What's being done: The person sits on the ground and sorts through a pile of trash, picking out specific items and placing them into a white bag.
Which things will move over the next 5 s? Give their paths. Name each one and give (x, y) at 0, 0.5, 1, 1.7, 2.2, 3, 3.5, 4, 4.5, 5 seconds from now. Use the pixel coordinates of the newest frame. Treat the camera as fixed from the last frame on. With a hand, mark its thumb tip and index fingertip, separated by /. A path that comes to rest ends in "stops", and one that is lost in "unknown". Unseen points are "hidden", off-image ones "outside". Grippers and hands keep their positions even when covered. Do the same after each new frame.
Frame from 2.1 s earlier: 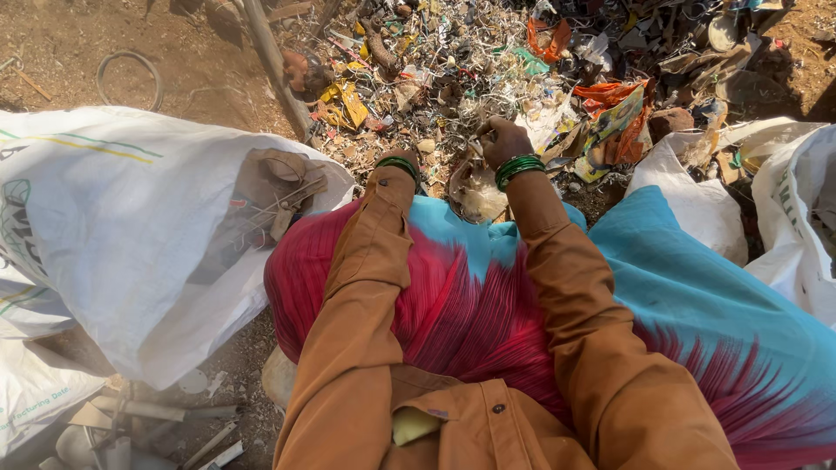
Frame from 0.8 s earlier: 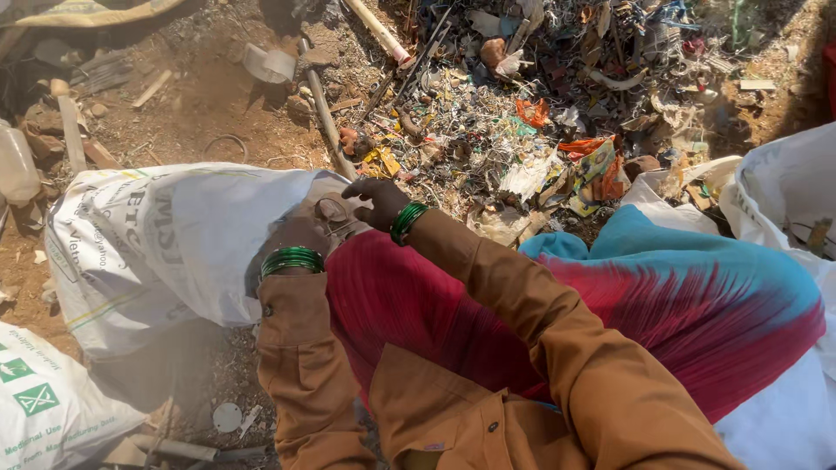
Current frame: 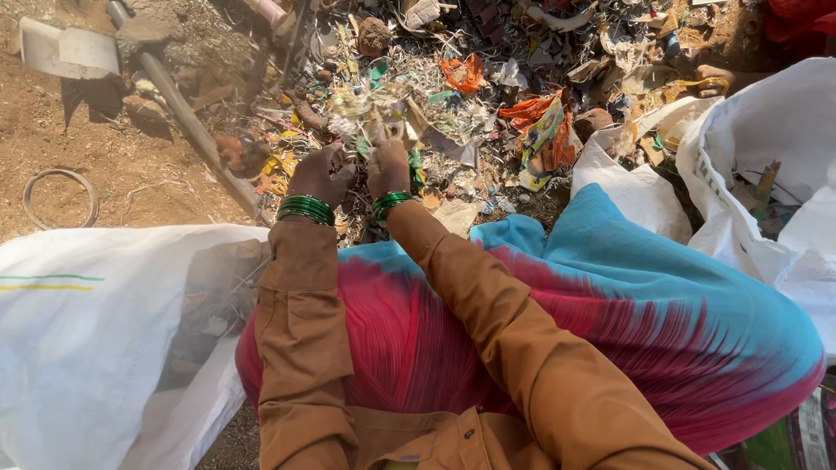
orange plastic strip: (530, 114) (530, 114) (530, 114) (530, 114) (530, 114) (530, 114) (422, 78) (434, 43) (412, 98) (410, 118)
yellow printed wrapper: (542, 141) (542, 141) (542, 141) (542, 141) (542, 141) (516, 125) (444, 112) stops
white plastic wrapper: (381, 111) (323, 139) (323, 139) (323, 139) (323, 139) (323, 139) (323, 139) (323, 139) (323, 139) (390, 38)
left hand: (351, 168)/(338, 145) (316, 149)/(299, 128) (281, 151)/(266, 128) (290, 148)/(281, 128) (268, 308)/(266, 290) (343, 186)/(338, 169) (321, 175)/(315, 162) (321, 166)/(315, 152) (340, 158)/(305, 140) (359, 197)/(319, 165)
right hand: (374, 165)/(378, 152) (421, 135)/(449, 106) (319, 167)/(317, 154) (350, 168)/(350, 140) (266, 239)/(261, 233) (512, 124)/(542, 109) (354, 111)/(380, 83) (460, 105)/(489, 59) (370, 160)/(372, 126) (422, 80)/(450, 45)

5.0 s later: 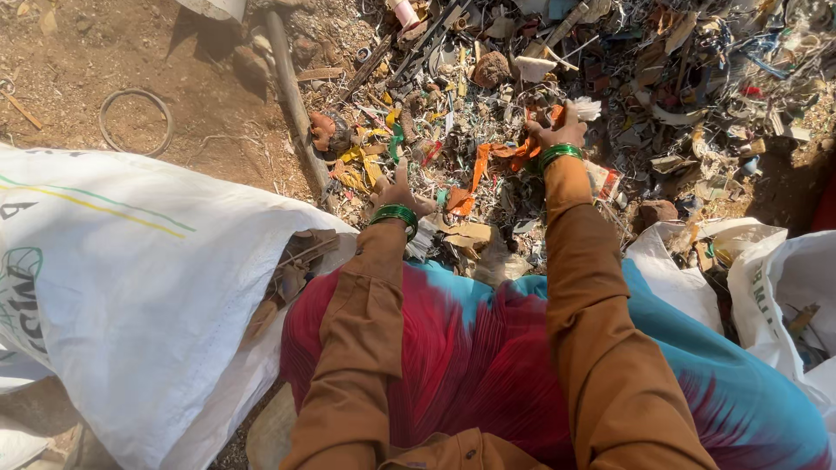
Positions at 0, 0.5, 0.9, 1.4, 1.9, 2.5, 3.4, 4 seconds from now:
orange plastic strip: (503, 155) (489, 203) (480, 207) (420, 192) (392, 173) (434, 211) (447, 177) (421, 159)
yellow printed wrapper: (600, 181) (570, 166) (543, 163) (368, 223) (351, 170) (379, 163) (348, 123) (279, 126)
white plastic wrapper: (583, 111) (564, 145) (548, 172) (384, 189) (399, 132) (456, 145) (418, 111) (402, 79)
crumpled beige plastic scrap: (499, 265) (499, 265) (499, 265) (499, 265) (499, 265) (499, 265) (499, 265) (487, 181)
left hand: (432, 210)/(405, 165) (416, 183)/(415, 180) (413, 175)/(416, 149) (366, 160)/(366, 136) (349, 159)/(351, 143) (386, 167)/(385, 160) (431, 147)/(401, 129) (389, 134)/(361, 123)
right hand: (529, 127)/(567, 106) (528, 194)/(564, 167) (535, 184)/(538, 170) (395, 248)/(416, 186) (421, 171)/(419, 128) (441, 194)/(446, 162) (469, 153)/(466, 144) (497, 175)/(501, 166)

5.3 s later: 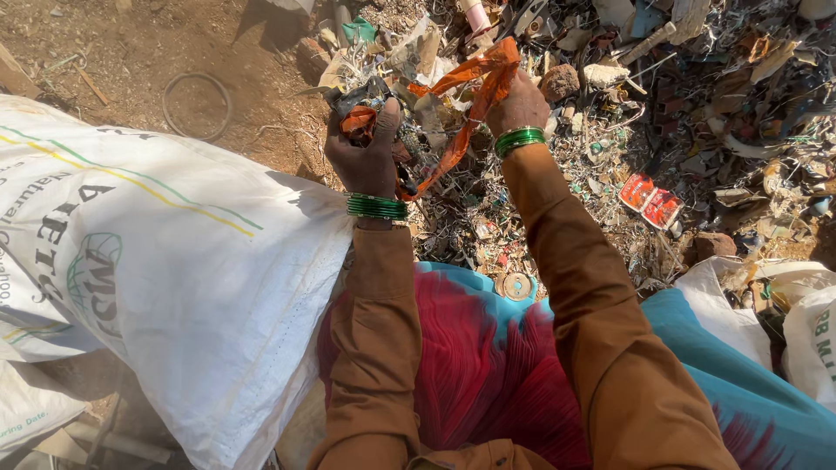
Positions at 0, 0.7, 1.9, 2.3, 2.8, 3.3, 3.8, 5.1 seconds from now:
orange plastic strip: (481, 94) (504, 113) (525, 130) (534, 137) (545, 192) (509, 217) (483, 219) (568, 203)
yellow printed wrapper: (342, 72) (365, 77) (409, 81) (421, 65) (489, 100) (499, 120) (477, 120) (586, 172)
red sachet pack: (650, 201) (650, 201) (650, 201) (650, 201) (660, 210) (586, 183) (548, 187) hidden
yellow plastic scrap: hidden (520, 143) (522, 153) (560, 172) (607, 196) (590, 195) (530, 215) hidden
left hand: (388, 104)/(367, 97) (421, 116)/(399, 110) (452, 123)/(426, 115) (450, 116)/(418, 113) (500, 148)/(474, 140) (493, 179)/(479, 161) (466, 185)/(456, 155) (544, 202)/(538, 176)
right hand: (489, 98)/(497, 92) (508, 145)/(518, 135) (485, 179)/(493, 170) (524, 144)/(527, 133) (592, 211)/(616, 180) (586, 205)/(603, 182) (530, 234)/(539, 201) (536, 196)/(548, 175)

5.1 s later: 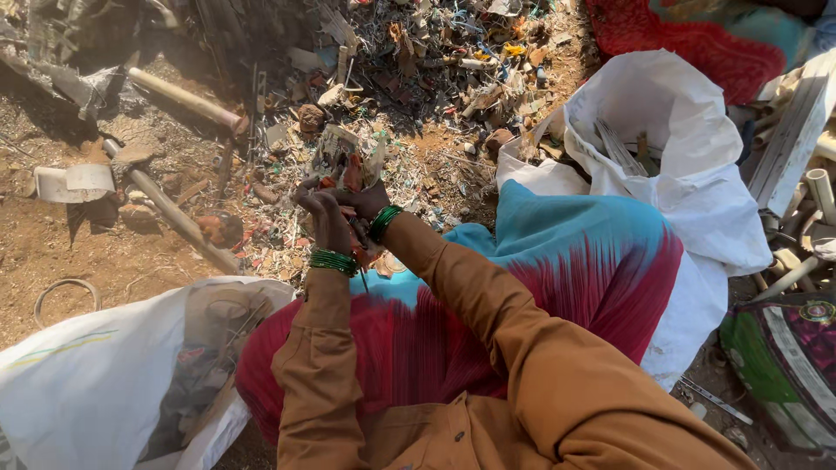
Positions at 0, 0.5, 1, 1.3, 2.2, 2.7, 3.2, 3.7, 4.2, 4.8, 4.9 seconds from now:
orange plastic strip: (353, 180) (473, 134) (625, 142) (544, 144) (618, 308) (627, 401) (685, 377) hidden hidden hidden hidden
yellow printed wrapper: (342, 154) (432, 89) (601, 83) (540, 92) hidden hidden hidden hidden hidden hidden hidden
small white sack with handle: (562, 176) (562, 176) (562, 176) (562, 176) (614, 288) (690, 310) (674, 317) (671, 289) (671, 253) (550, 180) (550, 180)
left hand: (316, 190)/(314, 180) (400, 180)/(357, 147) (303, 209)/(300, 200) (319, 222)/(304, 212) (333, 244)/(321, 235) (657, 318)/(674, 313) (593, 343)/(596, 336) (611, 287)/(608, 280) (654, 252)/(654, 241) (358, 268)/(347, 258) (370, 263)/(362, 254)
right hand: (332, 193)/(337, 175) (460, 128)/(472, 96) (614, 123)/(629, 97) (547, 120)/(553, 100) (617, 293)/(608, 286) (606, 383)/(598, 374) (669, 357)/(659, 348) (648, 350)/(642, 343) (642, 325)/(637, 319) (602, 223)/(598, 216) (588, 189)/(584, 182)

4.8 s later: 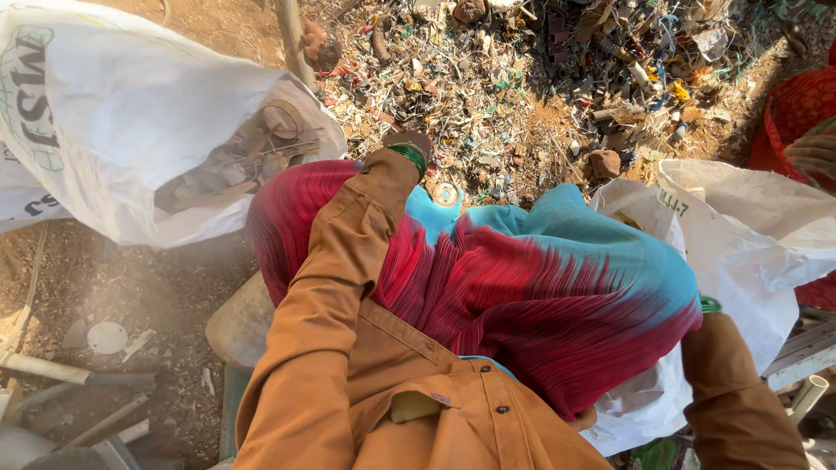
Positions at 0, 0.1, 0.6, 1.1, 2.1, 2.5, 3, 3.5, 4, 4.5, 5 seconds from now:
grey round disc: hidden hidden hidden hidden hidden hidden hidden (373, 65) (373, 38) (362, 45) (365, 52)
left hand: (419, 158)/(416, 144) (428, 164)/(426, 153) (415, 149)/(416, 147) (431, 233)/(427, 223) (319, 14)/outside (340, 34)/(333, 14) (348, 36)/(345, 17) (364, 78)/(367, 46) (374, 49)/(369, 15) (389, 48)/(367, 42) (394, 51)/(372, 59)
right hand: (631, 283)/(630, 277) (650, 248)/(650, 241) (454, 211)/(445, 207) (447, 91)/(463, 73) (340, 90)/(337, 64) (397, 38)/(405, 21) (380, 38)/(386, 28) (370, 68)/(370, 60) (389, 98)/(403, 67) (448, 103)/(475, 88) (414, 76)/(423, 65)

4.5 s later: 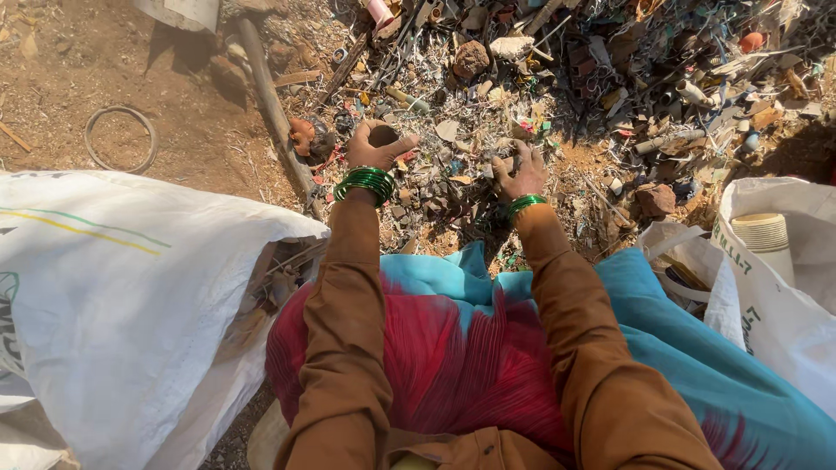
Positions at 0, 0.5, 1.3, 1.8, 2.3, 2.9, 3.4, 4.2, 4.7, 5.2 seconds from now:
left hand: (415, 136)/(388, 128) (421, 138)/(396, 144) (434, 204)/(426, 186) (471, 241)/(473, 208) (396, 146)/(382, 117) (406, 145)/(404, 130) (398, 146)/(389, 121) (436, 203)/(435, 195) (413, 172)/(408, 155) (455, 210)/(438, 196)
right hand: (488, 162)/(516, 138) (445, 147)/(454, 132) (454, 151)/(447, 140) (500, 130)/(499, 134) (511, 189)/(511, 166) (471, 152)/(481, 111) (474, 148)/(478, 106) (497, 230)/(484, 215) (479, 226)/(463, 209) (469, 137)/(467, 130)

